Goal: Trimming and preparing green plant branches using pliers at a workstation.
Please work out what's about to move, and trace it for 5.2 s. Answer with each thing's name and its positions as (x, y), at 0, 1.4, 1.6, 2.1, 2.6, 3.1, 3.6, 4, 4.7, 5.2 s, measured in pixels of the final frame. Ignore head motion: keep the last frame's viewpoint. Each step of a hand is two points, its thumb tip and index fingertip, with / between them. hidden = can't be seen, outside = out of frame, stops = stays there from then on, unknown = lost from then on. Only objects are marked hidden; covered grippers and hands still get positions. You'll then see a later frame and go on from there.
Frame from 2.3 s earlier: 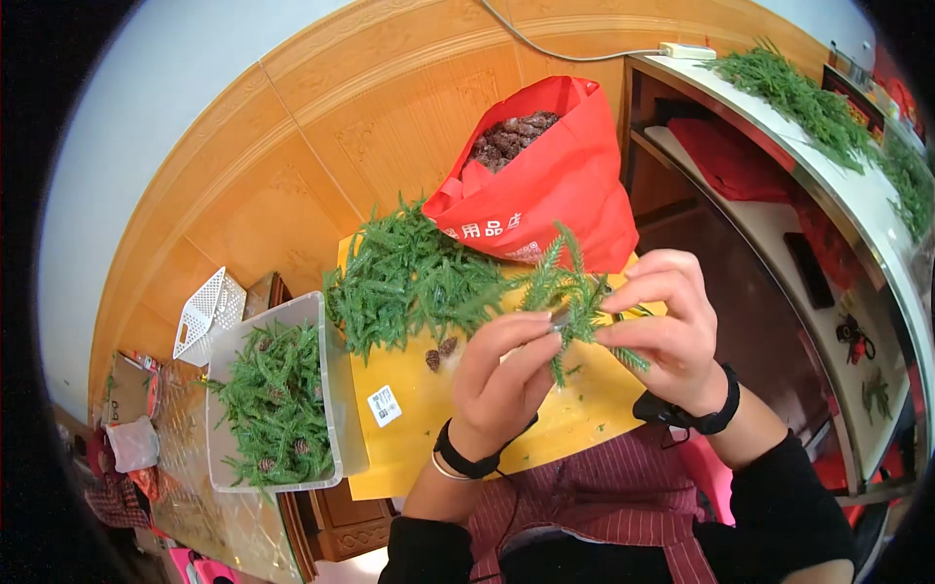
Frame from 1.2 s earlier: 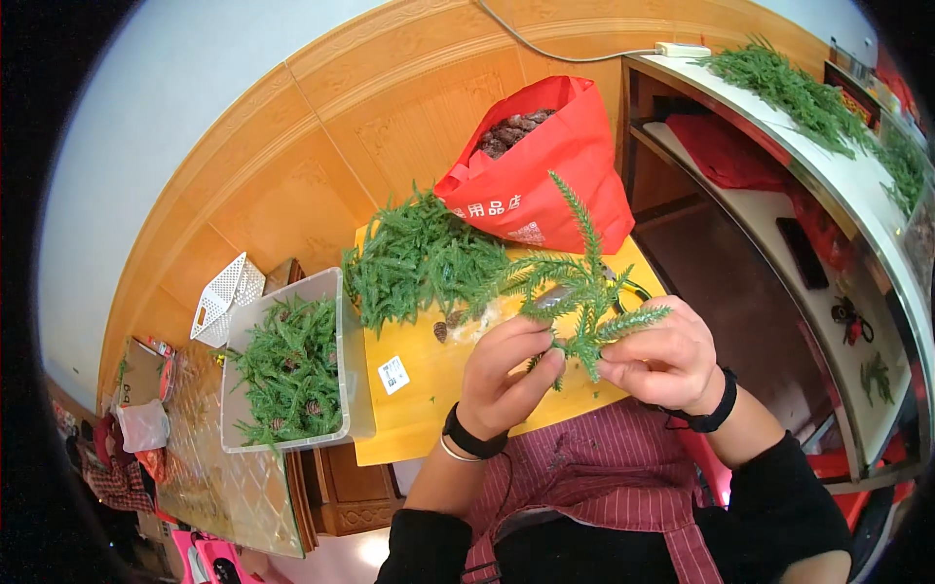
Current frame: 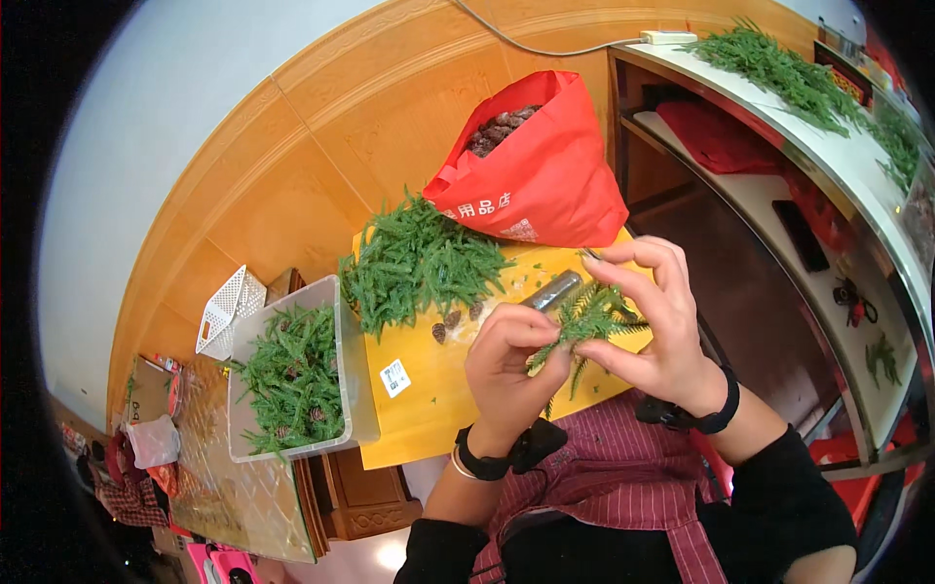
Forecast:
green artificial pine sprig: (584, 321) (608, 392) (587, 382) (534, 357) (518, 335) (513, 342) (519, 340) (529, 355) (537, 363) (532, 386)
yellow and black pliers: (625, 304) (625, 304) (625, 304) (617, 278) (606, 351) (559, 352) (565, 350) (562, 347) (557, 355) (552, 357)
left hand: (566, 348)/(551, 336) (566, 376)/(572, 350) (543, 371)/(537, 353) (524, 367)/(510, 349) (518, 372)/(513, 358) (515, 374)/(508, 364) (518, 373)/(513, 364) (522, 375)/(516, 366) (528, 376)/(518, 369) (522, 381)/(511, 372)
right hand: (589, 337)/(597, 284) (573, 357)/(539, 350) (563, 372)/(544, 343) (634, 303)/(635, 279) (635, 376)/(621, 391) (585, 398)/(572, 387) (589, 390)/(575, 368) (590, 389)/(575, 375) (588, 394)/(574, 379) (582, 399)/(580, 374)

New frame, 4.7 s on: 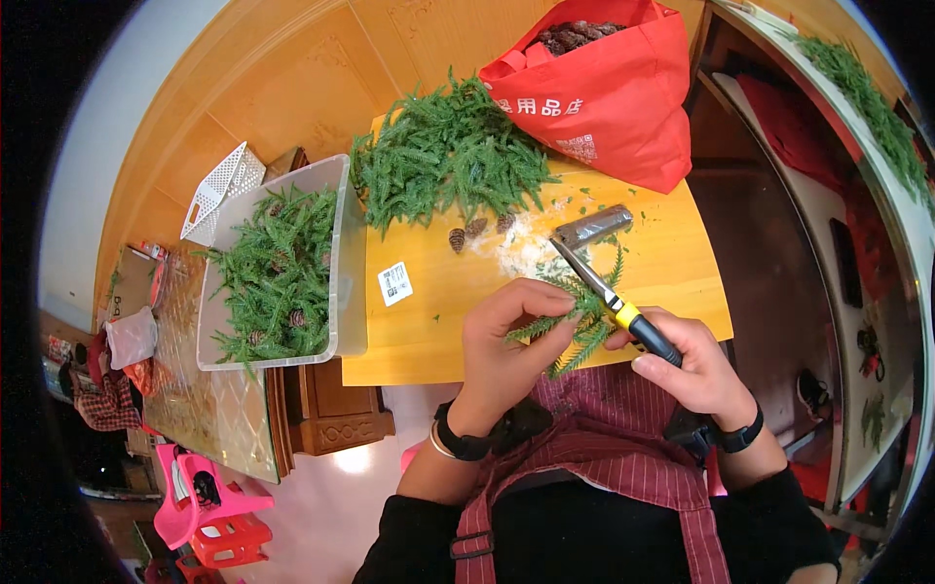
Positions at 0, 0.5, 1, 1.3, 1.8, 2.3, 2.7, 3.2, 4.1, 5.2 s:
green artificial pine sprig: (587, 310) (575, 334) (587, 316) (587, 316) (593, 330) (590, 338) (596, 341) (587, 344) (588, 311) (564, 319)
yellow and black pliers: (619, 308) (613, 307) (622, 314) (625, 324) (633, 337) (631, 341) (632, 339) (619, 324) (655, 255) (666, 250)
left hand: (572, 322)/(564, 311) (562, 327)/(553, 312) (563, 338)/(558, 321) (560, 341)/(554, 333) (569, 347)/(559, 336) (567, 353)/(562, 338) (571, 352)/(564, 335) (566, 340)/(560, 317) (564, 331)/(558, 318) (555, 311)/(550, 290)
right hand: (637, 362)/(621, 337) (625, 364)/(631, 335) (636, 356)/(660, 340) (646, 359)/(662, 342) (666, 364)/(673, 345) (667, 376)/(661, 344) (676, 368)/(671, 341) (651, 360)/(651, 329) (669, 308)/(658, 291) (637, 290)/(636, 272)

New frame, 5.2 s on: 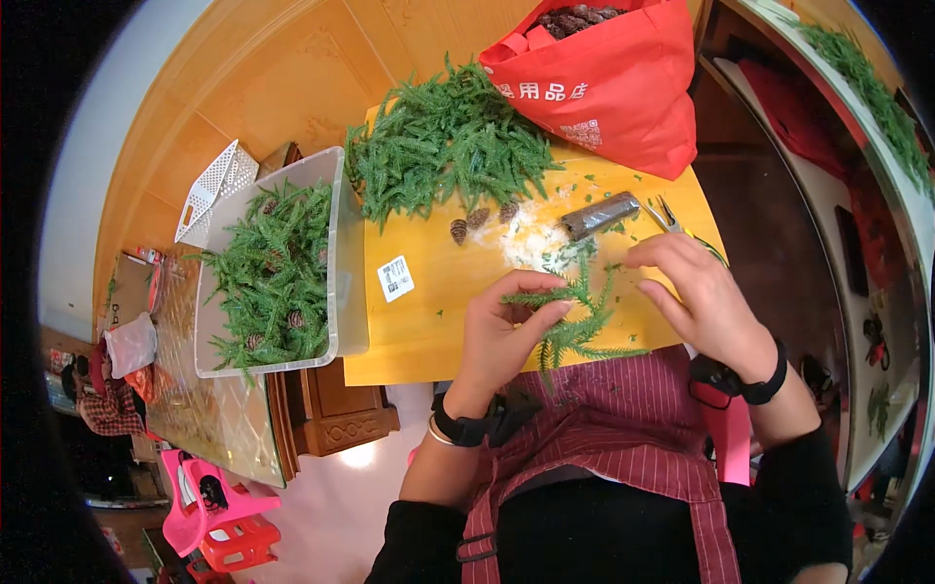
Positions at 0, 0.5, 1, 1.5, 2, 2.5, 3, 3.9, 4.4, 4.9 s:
green artificial pine sprig: (576, 314) (511, 318) stops
small brown pine cone: (459, 231) (459, 231) (458, 230) (459, 237) (462, 242) (461, 253) (497, 256) (514, 278) (521, 271) (528, 283)
thin brown wire piece: hidden hidden hidden hidden hidden (504, 196) (526, 243) (544, 269) (553, 263) (557, 263)
left hand: (564, 305)/(558, 282) (503, 275)/(476, 249) (466, 237)/(447, 217) (471, 244)/(455, 232) (482, 248)/(455, 225) (485, 264)/(466, 222) (520, 280)/(502, 217) (537, 299)/(517, 247) (530, 289)/(519, 241) (527, 299)/(534, 255)
right hand: (648, 281)/(647, 262) (603, 238)/(606, 235) (560, 222)/(562, 217) (549, 221)/(552, 218) (542, 225)/(544, 220) (520, 172)/(524, 172) (565, 232)/(576, 232) (576, 249)/(591, 252) (581, 256)/(594, 254) (582, 255)/(595, 251)

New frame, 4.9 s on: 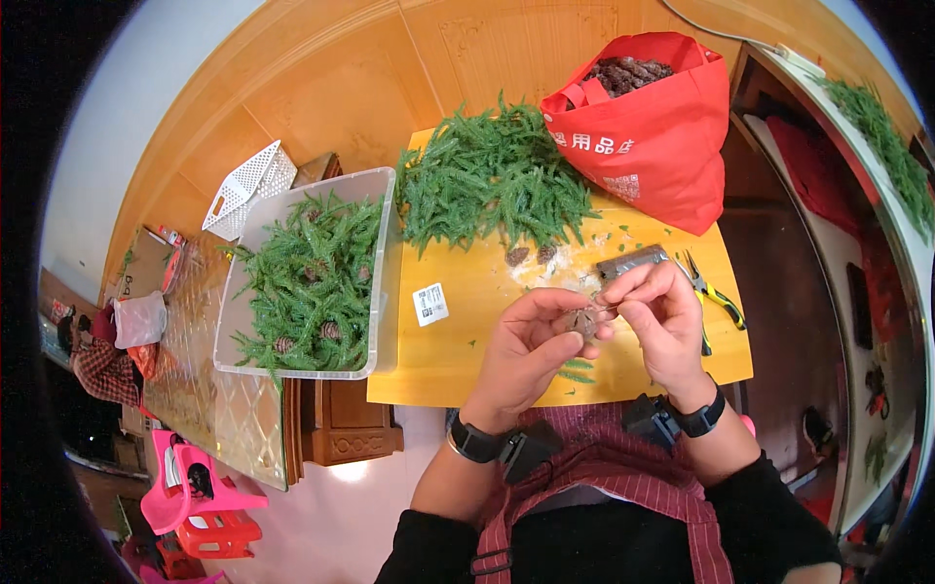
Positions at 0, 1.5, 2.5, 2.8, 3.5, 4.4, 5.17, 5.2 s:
small brown pine cone: (581, 324) (582, 352) (590, 353) (592, 365) (592, 330) (591, 328) (597, 335) (597, 334)
thin brown wire piece: (602, 308) (602, 335) (602, 339) (601, 352) (582, 301) (606, 313) (608, 303) (608, 303)
left hand: (574, 338)/(582, 299) (548, 333)/(584, 329) (568, 339)/(581, 333) (572, 347)/(587, 347) (601, 344)/(596, 302) (598, 340)/(592, 311) (595, 347)/(593, 318) (596, 348)/(594, 319)
right hand: (624, 303)/(636, 301) (624, 327)/(635, 315) (614, 337)/(612, 330) (610, 354)/(613, 349) (613, 326)/(624, 325) (616, 335)/(620, 326) (617, 334)/(598, 306) (618, 334)/(599, 306)

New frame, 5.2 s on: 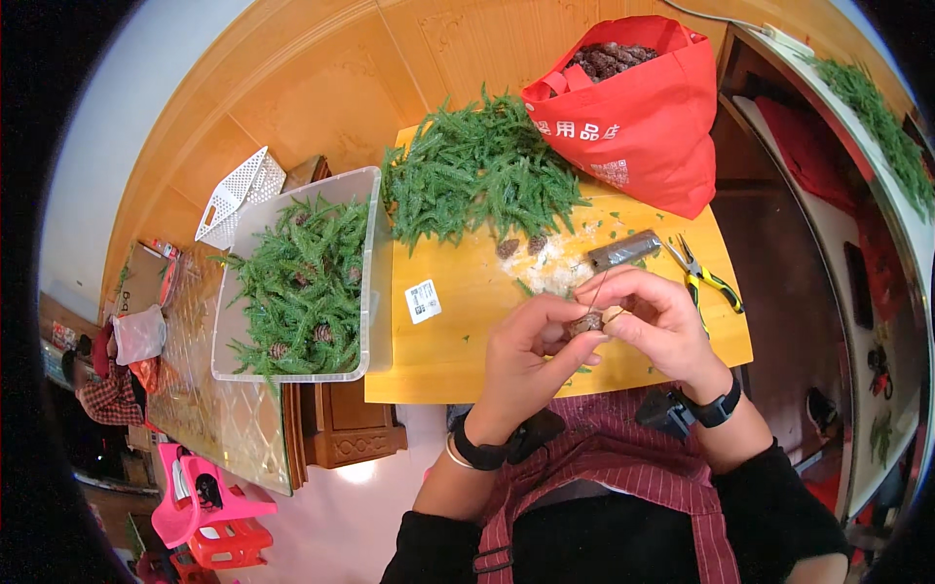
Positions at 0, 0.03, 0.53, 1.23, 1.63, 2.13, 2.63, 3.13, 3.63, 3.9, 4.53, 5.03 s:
yellow and black pliers: (698, 274) (698, 274) (698, 274) (698, 274) (698, 274) (698, 274) (701, 277) (697, 279) (690, 333) (676, 339) stops
thin brown wire piece: (598, 292) (598, 291) (608, 300) (612, 309) (606, 298) (618, 298) (613, 298) (609, 305) (602, 307) (606, 308) (604, 307) (611, 302)
left hand: (587, 337)/(583, 307) (588, 337)/(584, 308) (598, 339)/(588, 309) (600, 355)/(586, 328) (597, 346)/(580, 324) (586, 330)/(588, 309) (579, 316)/(596, 290) (571, 318)/(595, 305) (564, 317)/(585, 309) (567, 319)/(590, 309) (570, 325)/(584, 308) (573, 319)/(592, 309)
right hand: (608, 323)/(587, 295) (608, 322)/(588, 295) (613, 323)/(603, 305) (609, 334)/(609, 323) (604, 328)/(609, 317) (616, 315)/(623, 310) (702, 312)/(718, 270) (709, 298)/(717, 271) (704, 377)/(699, 353) (693, 382)/(685, 358) (678, 375)/(691, 361) (681, 369)/(708, 358)

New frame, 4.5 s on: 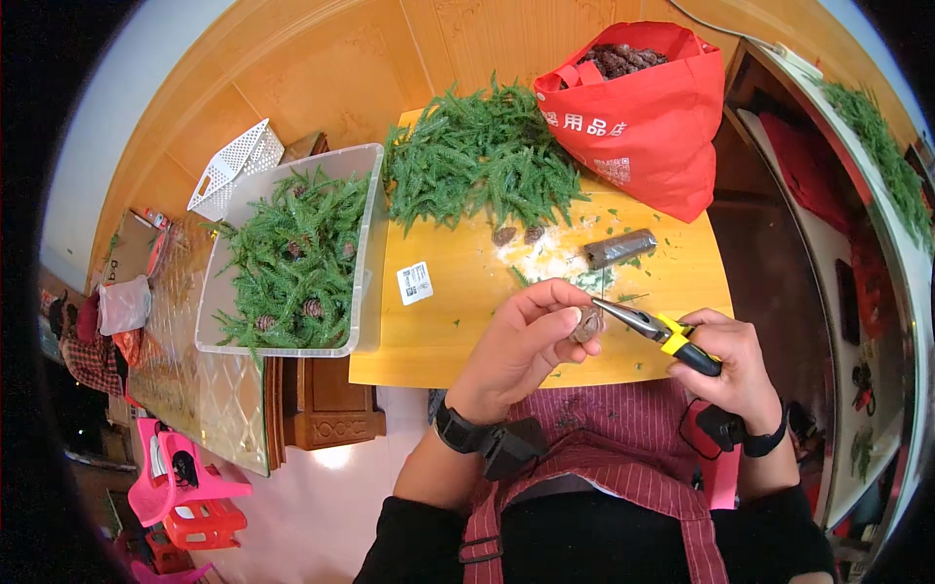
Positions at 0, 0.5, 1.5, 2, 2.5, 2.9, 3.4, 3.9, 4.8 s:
green artificial pine sprig: (544, 338) (544, 338) (544, 338) (544, 338) (544, 338) (558, 327) (624, 284) (598, 299) (589, 306)
yellow and black pliers: (669, 334) (673, 329) (663, 327) (708, 302) (705, 286) stops
small brown pine cone: (586, 324) (590, 312) (576, 303) (587, 300) (664, 356) (664, 303) (660, 307) (628, 323) (623, 327)
thin brown wire piece: (602, 298) (609, 293) (602, 282) (615, 287) (680, 331) (687, 278) hidden hidden hidden
left hand: (568, 312)/(583, 297) (572, 307)/(590, 298) (579, 313)/(570, 283) (593, 315)/(583, 287) (664, 370)/(667, 341) (556, 328)/(542, 301) (580, 304)/(580, 264) (596, 316)/(574, 292) (561, 306)/(554, 302)
right hand: (671, 371)/(684, 358) (673, 365)/(701, 357) (667, 371)/(680, 359) (710, 337)/(722, 325) (679, 349)/(657, 323) (681, 295)/(655, 286) (672, 294)/(651, 294) (633, 322)/(617, 314) (634, 315)/(613, 317)

